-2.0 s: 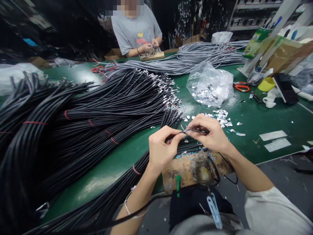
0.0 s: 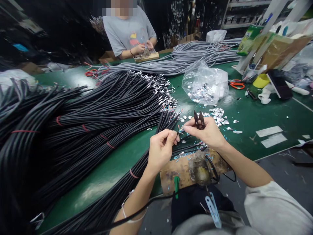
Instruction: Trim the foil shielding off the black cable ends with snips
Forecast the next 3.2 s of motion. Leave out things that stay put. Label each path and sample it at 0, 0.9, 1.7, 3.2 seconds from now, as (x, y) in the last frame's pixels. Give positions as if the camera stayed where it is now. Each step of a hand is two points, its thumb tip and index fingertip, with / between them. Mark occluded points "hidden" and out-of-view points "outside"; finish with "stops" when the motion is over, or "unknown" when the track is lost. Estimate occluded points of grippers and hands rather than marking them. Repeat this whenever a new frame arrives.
small black snips: (199, 121) (198, 130) (206, 127) (190, 119)
bundle of black cables with colored wire tips: (134, 174) (133, 173) (135, 175) (138, 222)
left hand: (177, 131)/(179, 142) (178, 133)/(178, 135) (168, 126)/(171, 127) (145, 216)/(139, 209)
right hand: (184, 128)/(183, 129) (186, 129)/(184, 132) (192, 125)/(188, 125) (187, 120)/(182, 119)

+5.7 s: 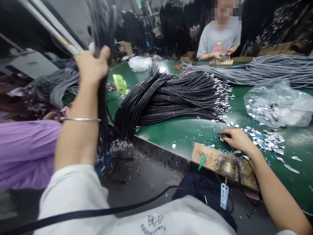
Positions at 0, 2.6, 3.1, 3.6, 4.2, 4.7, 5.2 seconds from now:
small black snips: (225, 135) (242, 122) (238, 122) (237, 122) (241, 123) (243, 125) (242, 126)
bundle of black cables with colored wire tips: (102, 65) hidden hidden (149, 88) stops
bundle of black cables with foil tips: (174, 114) (174, 114) (174, 114) (174, 114) (174, 114) (169, 113) (167, 117)
right hand: (223, 137)/(219, 136) (245, 125)/(242, 122) (241, 126)/(237, 121) (239, 123)/(236, 120) (240, 124)/(239, 121) (240, 125)/(240, 123) (240, 125)/(239, 124)

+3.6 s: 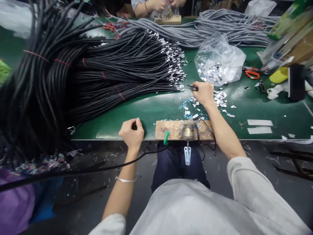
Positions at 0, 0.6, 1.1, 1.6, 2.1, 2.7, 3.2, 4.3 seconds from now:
small black snips: (193, 87) (197, 88) (199, 89) (199, 91) (198, 91) (197, 92) (225, 92) (237, 88)
bundle of black cables with foil tips: (122, 97) (122, 97) (114, 96) (111, 101) (95, 99) (117, 107) (124, 107) (127, 106)
left hand: (138, 120)/(139, 121) (133, 107)/(132, 104) (137, 97)/(126, 94) (131, 96)/(126, 97) (115, 90)/(110, 103) (142, 97)/(144, 96) (179, 114)/(182, 103) (188, 97)/(189, 93)
right hand: (194, 88)/(192, 86) (196, 89)/(195, 86) (196, 90)/(196, 89) (196, 90)/(196, 89) (195, 92)/(195, 91) (196, 93)/(195, 91) (222, 91)/(221, 90) (238, 87)/(234, 87)

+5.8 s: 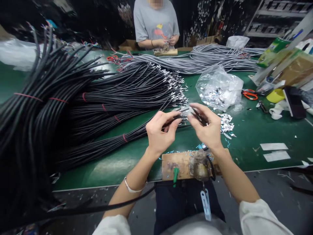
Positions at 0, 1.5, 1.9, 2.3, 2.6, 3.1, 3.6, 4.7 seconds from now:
small black snips: (199, 116) (198, 121) (204, 134) (205, 126) (195, 131) (193, 121) (185, 123) (197, 123)
left hand: (179, 120)/(180, 114) (176, 117)/(176, 129) (182, 123)/(177, 137) (187, 124)/(182, 128) (182, 122)/(181, 128) (180, 120)/(182, 120) (178, 122)/(180, 126) (181, 122)/(184, 127)
right hand: (189, 116)/(189, 105) (186, 120)/(183, 111) (189, 123)/(183, 116) (190, 122)/(185, 112) (185, 126)/(178, 117) (185, 117)/(183, 121) (185, 120)/(186, 128) (190, 121)/(184, 119)

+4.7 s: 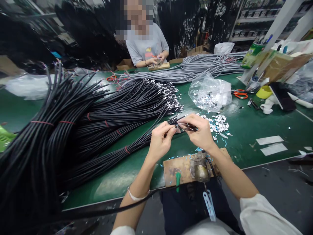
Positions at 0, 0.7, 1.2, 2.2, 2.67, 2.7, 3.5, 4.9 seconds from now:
left hand: (176, 128)/(179, 132) (175, 128)/(176, 135) (174, 127)/(174, 121) (169, 125)/(171, 123) (169, 128)/(167, 127) (168, 128)/(167, 128) (166, 130)/(165, 130) (167, 127)/(168, 140)
right hand: (183, 125)/(177, 125) (180, 126)/(177, 125) (181, 124)/(179, 125) (178, 124)/(176, 117) (178, 127)/(175, 120) (178, 127)/(176, 117) (176, 128)/(171, 127) (178, 126)/(174, 125)

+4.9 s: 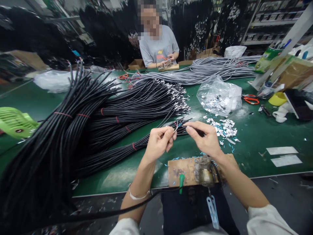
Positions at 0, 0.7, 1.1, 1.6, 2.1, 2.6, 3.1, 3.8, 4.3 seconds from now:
small black snips: (198, 131) (200, 126) (200, 126) (198, 129) (221, 114) (230, 114) (201, 131) (196, 122) (200, 132)
left hand: (176, 128)/(176, 141) (183, 133)/(183, 133) (185, 133)/(183, 133) (186, 131)/(185, 133) (182, 129)/(182, 140) (183, 131)/(183, 141) (181, 130)/(183, 136) (186, 134)/(183, 144) (180, 129)/(177, 142)
right hand: (187, 128)/(183, 126) (187, 127)/(187, 127) (187, 125)/(190, 129) (190, 123)/(192, 128) (207, 114)/(204, 119) (210, 112)/(207, 122) (188, 128)/(187, 129) (190, 133)/(189, 135) (187, 132)/(183, 132)

